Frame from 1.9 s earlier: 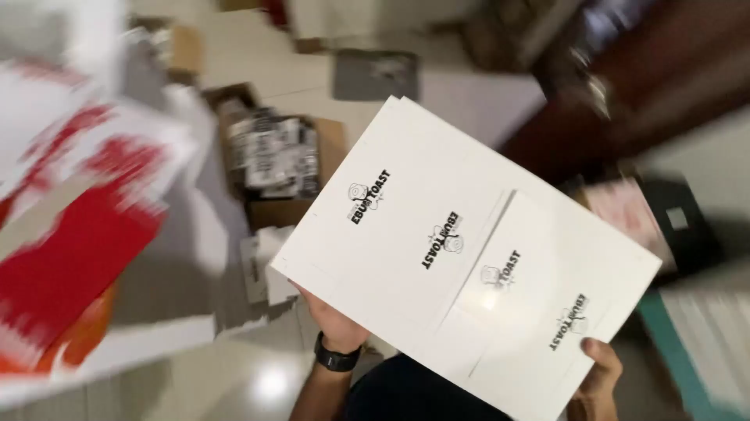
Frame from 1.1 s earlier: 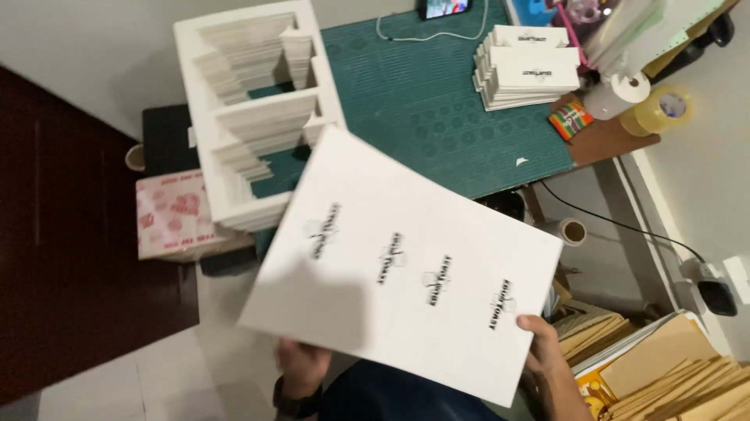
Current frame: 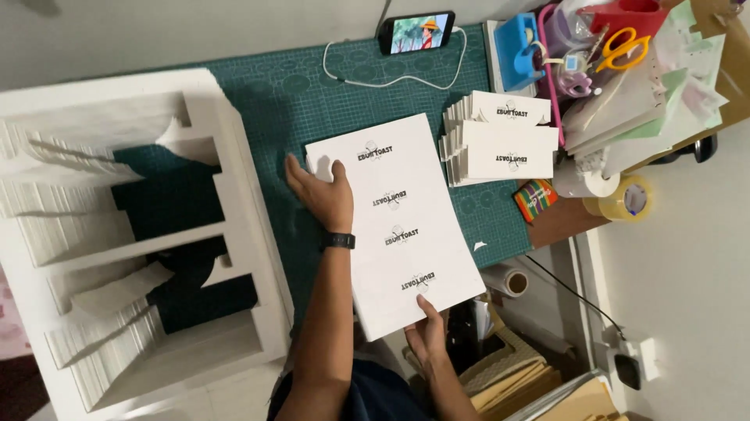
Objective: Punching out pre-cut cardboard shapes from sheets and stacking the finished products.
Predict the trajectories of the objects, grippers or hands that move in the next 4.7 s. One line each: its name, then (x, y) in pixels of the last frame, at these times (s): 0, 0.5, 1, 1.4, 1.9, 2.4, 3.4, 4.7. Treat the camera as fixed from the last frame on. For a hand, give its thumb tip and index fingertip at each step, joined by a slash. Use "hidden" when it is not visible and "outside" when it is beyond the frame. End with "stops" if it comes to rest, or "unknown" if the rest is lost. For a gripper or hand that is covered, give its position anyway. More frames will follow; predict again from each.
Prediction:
stack of white printed cardboard sheets: (395, 220) (387, 214) (378, 210) (378, 214) (376, 213) (383, 211) (371, 207) (372, 210)
left hand: (335, 164)/(288, 156) (343, 237)/(307, 227) (354, 249)/(325, 243) (345, 289)/(321, 288) (355, 294)/(333, 303) (367, 280)/(342, 297) (364, 278)/(339, 292) (359, 317)/(358, 322)
right hand: (417, 297)/(418, 282) (443, 302)/(445, 313) (426, 240)/(438, 221) (444, 260)/(449, 249) (440, 261)/(450, 258) (439, 249)/(455, 259) (429, 251)/(439, 256) (348, 134)/(350, 112)

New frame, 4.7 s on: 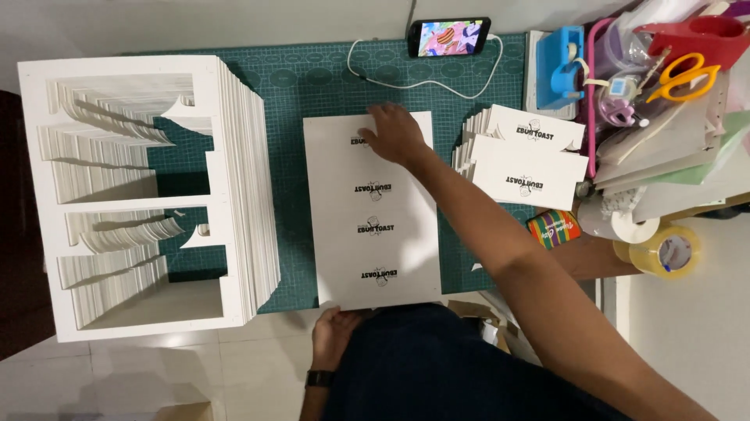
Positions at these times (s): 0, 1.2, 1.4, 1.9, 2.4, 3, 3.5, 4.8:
left hand: (342, 308)/(340, 312) (354, 304)/(354, 305) (352, 309)/(359, 307) (318, 291)/(299, 281) (333, 298)/(328, 287) (338, 303)/(321, 286) (332, 298)/(321, 282) (330, 291)/(318, 277)
right hand: (361, 130)/(369, 109) (356, 133)/(365, 127) (355, 135)/(362, 124) (420, 211)/(436, 185) (422, 281)/(440, 255) (420, 282)/(441, 267) stops

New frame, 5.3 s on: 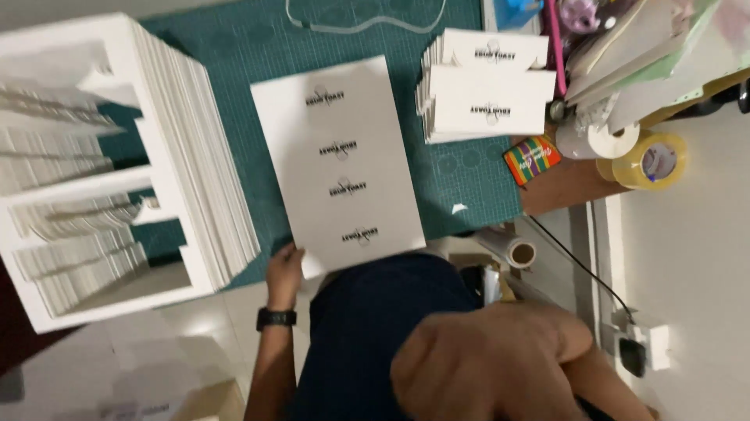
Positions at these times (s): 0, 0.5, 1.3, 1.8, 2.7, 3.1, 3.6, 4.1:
stack of white printed cardboard sheets: (341, 167) (338, 169) (343, 169) (346, 170) (346, 169) (347, 171) (360, 147) (388, 268)
left hand: (304, 248)/(296, 246) (307, 251)/(305, 252) (310, 246)/(300, 244) (315, 245)/(298, 244) (315, 237)/(305, 229) (318, 245)/(307, 229) (317, 233)/(278, 210) (309, 266)/(295, 262)
right hand: (465, 382)/(428, 345) (506, 359)/(470, 303) (415, 224)/(432, 192) (406, 231)/(425, 209) (427, 197)/(427, 198) (413, 210)/(416, 199) (443, 221)/(435, 201) (553, 290)/(490, 264)

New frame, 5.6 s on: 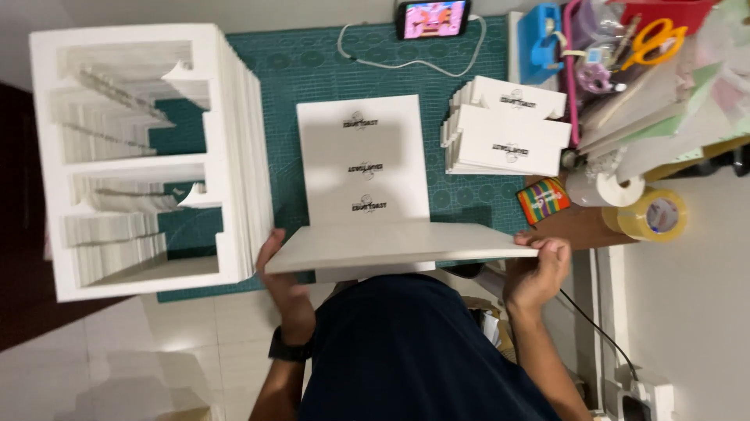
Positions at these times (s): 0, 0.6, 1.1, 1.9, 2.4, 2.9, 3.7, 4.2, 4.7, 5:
stack of white printed cardboard sheets: (398, 246) (401, 245) (398, 241) (369, 263) (394, 261) (380, 203) (365, 195) (361, 199) stops
left hand: (301, 291)/(268, 239) (287, 235)/(286, 248) (289, 224)/(287, 237) (352, 263)/(339, 240) (321, 255)/(321, 243) (336, 256)/(325, 239) (327, 212)/(319, 215) (326, 220)/(312, 228) (329, 228)/(309, 233) (324, 233)/(309, 233)
right hand: (560, 244)/(539, 251) (437, 249)/(454, 212) (425, 239)/(425, 232) (458, 250)/(456, 234) (438, 234)/(439, 225) (431, 226)/(434, 220) (381, 218)/(385, 216) (329, 227)/(341, 235) (333, 236)/(348, 247) (338, 245)/(346, 252)

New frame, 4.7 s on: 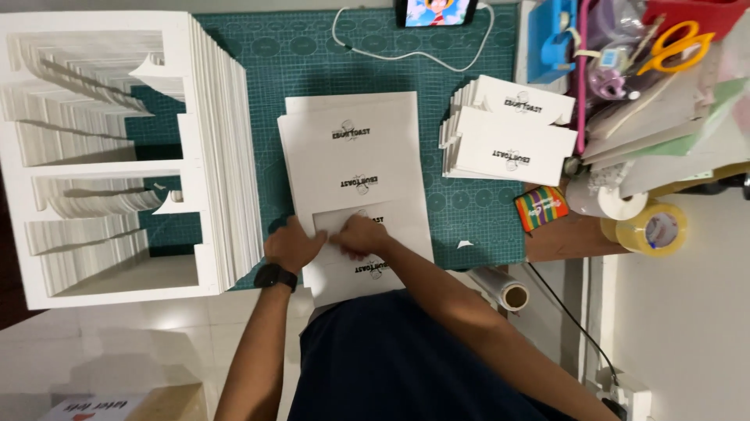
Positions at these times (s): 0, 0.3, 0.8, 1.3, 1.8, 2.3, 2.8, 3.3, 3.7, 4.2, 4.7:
left hand: (323, 232)/(302, 235) (317, 236)/(302, 236) (320, 234)/(304, 232) (320, 287)/(311, 300) (352, 266)/(346, 277) (360, 276)/(356, 278) (361, 282)/(359, 282) (328, 285)/(334, 293) (336, 278)/(327, 295) (333, 281)/(302, 284) (405, 288)/(413, 221)
right hand: (327, 242)/(342, 253) (332, 252)/(340, 258) (330, 250)/(338, 257) (322, 248)/(341, 257) (332, 243)/(351, 254) (362, 282)/(378, 276) (363, 279)/(374, 275) (336, 289)/(357, 287) (344, 283)/(362, 283) (436, 277)/(430, 294) (430, 272)/(406, 298)

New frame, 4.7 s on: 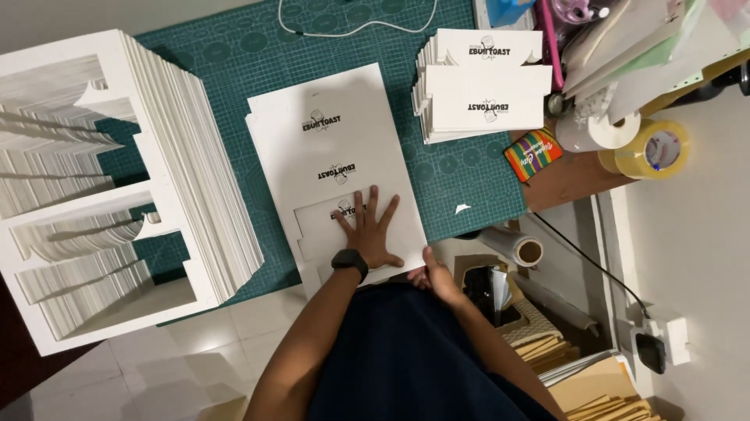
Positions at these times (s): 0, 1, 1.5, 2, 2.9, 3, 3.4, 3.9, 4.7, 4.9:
left hand: (404, 266)/(397, 198) (409, 256)/(396, 195) (408, 253)/(394, 195) (381, 227)/(368, 192) (384, 197)/(320, 183) (384, 198)/(319, 183) (381, 197)/(314, 185) (380, 197)/(307, 191) (388, 201)/(316, 182) (391, 206)/(319, 180)
right hand: (428, 246)/(410, 276) (422, 241)/(413, 273) (411, 241)/(412, 272) (409, 236)/(419, 233) (399, 196)/(412, 194) (399, 197)/(410, 192) (384, 178)/(388, 178) (394, 193)/(392, 192) (404, 222)/(415, 213) (404, 223)/(407, 199)

